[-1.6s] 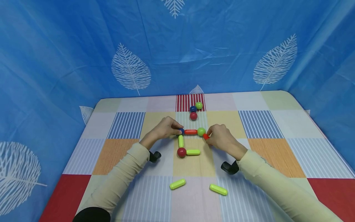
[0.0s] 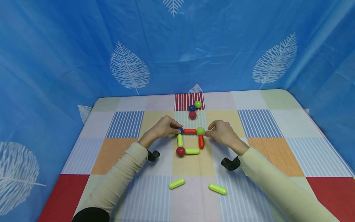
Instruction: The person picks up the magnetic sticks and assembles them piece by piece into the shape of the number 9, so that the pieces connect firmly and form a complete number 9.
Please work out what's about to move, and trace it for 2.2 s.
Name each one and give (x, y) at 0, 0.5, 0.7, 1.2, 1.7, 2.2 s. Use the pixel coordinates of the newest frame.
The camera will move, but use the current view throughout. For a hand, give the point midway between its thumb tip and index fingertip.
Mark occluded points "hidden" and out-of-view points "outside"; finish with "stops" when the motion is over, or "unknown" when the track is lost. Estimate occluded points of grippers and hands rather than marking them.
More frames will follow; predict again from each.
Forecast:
right hand: (206, 133) (200, 129) stops

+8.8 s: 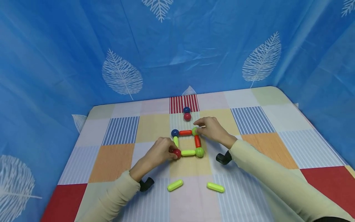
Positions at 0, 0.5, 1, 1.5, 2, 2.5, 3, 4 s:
left hand: (179, 155) (179, 154) (179, 154) (179, 154) (177, 131) stops
right hand: (196, 128) (194, 130) (194, 129) (194, 130) (195, 130) (194, 129) (194, 129) (217, 177)

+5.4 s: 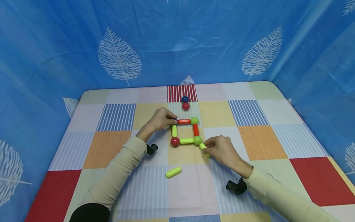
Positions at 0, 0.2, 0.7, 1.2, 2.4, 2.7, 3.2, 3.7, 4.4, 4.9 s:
blue magnetic ball: (185, 99) (185, 99) (185, 99) (185, 99) (185, 99) (185, 99) (185, 99) (187, 101) (160, 117) (171, 157)
left hand: (178, 120) (178, 120) (178, 120) (178, 120) (179, 121) (179, 120) (180, 119) (190, 98) (163, 114) (176, 156)
right hand: (205, 149) (204, 150) (202, 150) (201, 150) (195, 119) stops

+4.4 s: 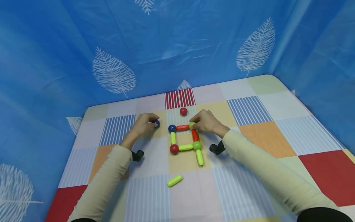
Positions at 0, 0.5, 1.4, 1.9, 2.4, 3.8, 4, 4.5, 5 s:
blue magnetic ball: (157, 124) (169, 163) (203, 170) stops
lime green magnetic stick: (175, 181) (175, 181) (175, 181) (175, 181) (175, 181) (175, 181) (174, 178) (175, 175) (186, 169)
left hand: (159, 121) (173, 162) (207, 174) (206, 173) (207, 172) (183, 175) (179, 180) (179, 177) (190, 171)

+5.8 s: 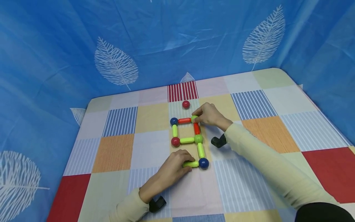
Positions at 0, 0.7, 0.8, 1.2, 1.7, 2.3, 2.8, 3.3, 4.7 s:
red magnetic ball: (186, 105) (186, 105) (186, 105) (186, 105) (186, 104) (161, 113) (153, 142) (167, 165) (177, 165)
left hand: (195, 166) (194, 162) (193, 155) (185, 107) (190, 103) (164, 111) (155, 141) (170, 166) (180, 166)

